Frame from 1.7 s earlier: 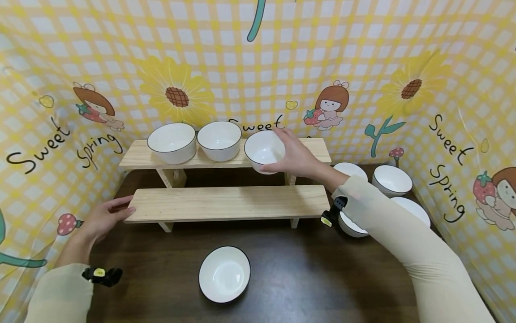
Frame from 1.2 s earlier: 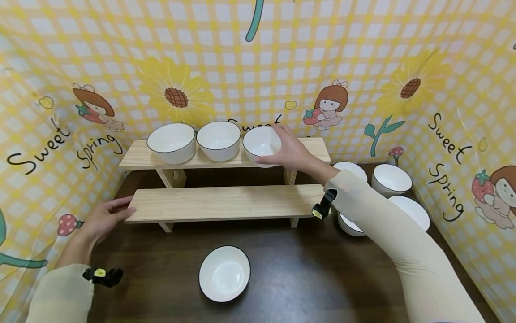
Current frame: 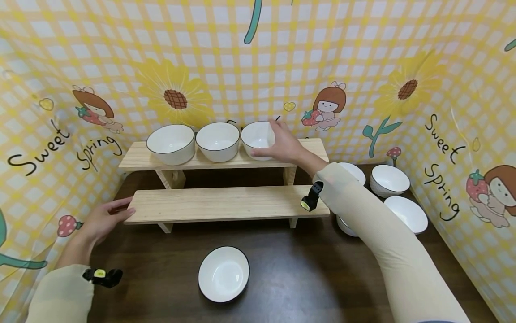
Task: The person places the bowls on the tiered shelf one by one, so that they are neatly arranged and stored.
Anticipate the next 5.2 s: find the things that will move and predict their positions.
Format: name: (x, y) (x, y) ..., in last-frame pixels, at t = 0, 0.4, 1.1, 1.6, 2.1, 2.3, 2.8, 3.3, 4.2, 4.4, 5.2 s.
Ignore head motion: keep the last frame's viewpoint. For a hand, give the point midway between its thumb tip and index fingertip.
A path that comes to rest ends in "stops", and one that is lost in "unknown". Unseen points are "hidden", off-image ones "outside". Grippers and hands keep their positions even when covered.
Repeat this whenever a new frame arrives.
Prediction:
right hand: (252, 134) (253, 135) (265, 144) (276, 161) (286, 189) (285, 201) (274, 229) (256, 245) (222, 272) (218, 273) (213, 273)

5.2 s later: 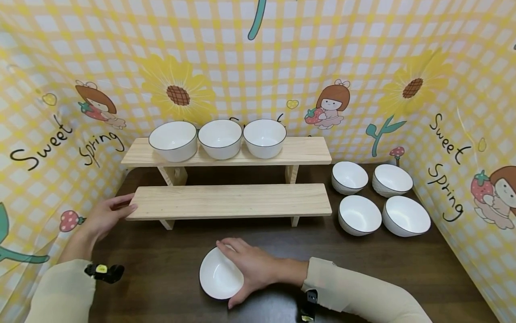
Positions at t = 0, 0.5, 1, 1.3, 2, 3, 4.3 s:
white bowl with black rim: (223, 272) (223, 273) (225, 273) (231, 269) (256, 254) (300, 207) (312, 145)
right hand: (214, 270) (214, 270) (215, 270) (221, 265) (246, 251) (290, 203) (303, 141)

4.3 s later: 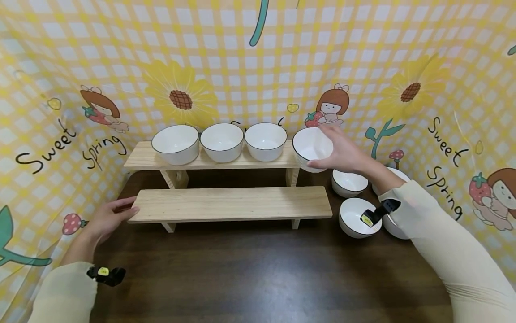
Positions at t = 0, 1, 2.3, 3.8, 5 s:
right hand: (304, 143) (297, 136) (298, 131) (361, 180) (400, 209)

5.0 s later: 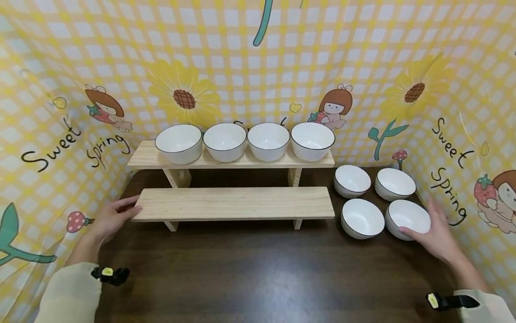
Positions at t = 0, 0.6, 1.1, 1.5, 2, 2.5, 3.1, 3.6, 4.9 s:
white bowl with black rim: (408, 220) (404, 219) (404, 220) (407, 218) (403, 210) (373, 206) (345, 204) (310, 206) (246, 204)
right hand: (403, 211) (398, 213) (399, 214) (403, 213) (399, 205) (370, 203) (337, 203) (304, 204) (240, 202)

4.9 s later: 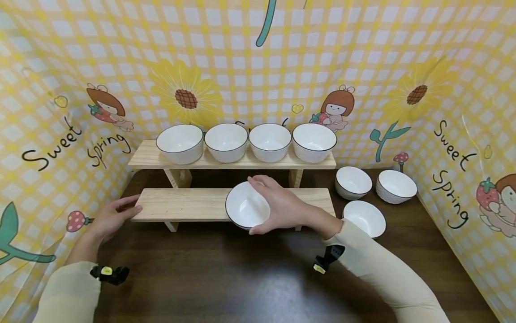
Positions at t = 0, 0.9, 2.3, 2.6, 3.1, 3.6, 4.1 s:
white bowl with black rim: (248, 205) (213, 203) (172, 201) stops
right hand: (241, 202) (206, 200) (165, 197) (164, 196) (163, 196) (164, 193) (175, 195)

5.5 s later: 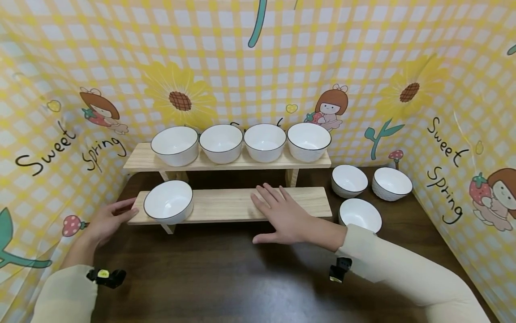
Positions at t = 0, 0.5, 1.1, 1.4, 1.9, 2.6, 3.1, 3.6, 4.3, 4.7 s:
white bowl with black rim: (360, 216) (360, 216) (360, 216) (360, 216) (360, 216) (357, 219) (356, 218) (358, 217) (353, 213) (337, 209)
right hand: (243, 215) (281, 213) (329, 213) (348, 214) (352, 217) (350, 216) (349, 215) (351, 214) (345, 210) (330, 206)

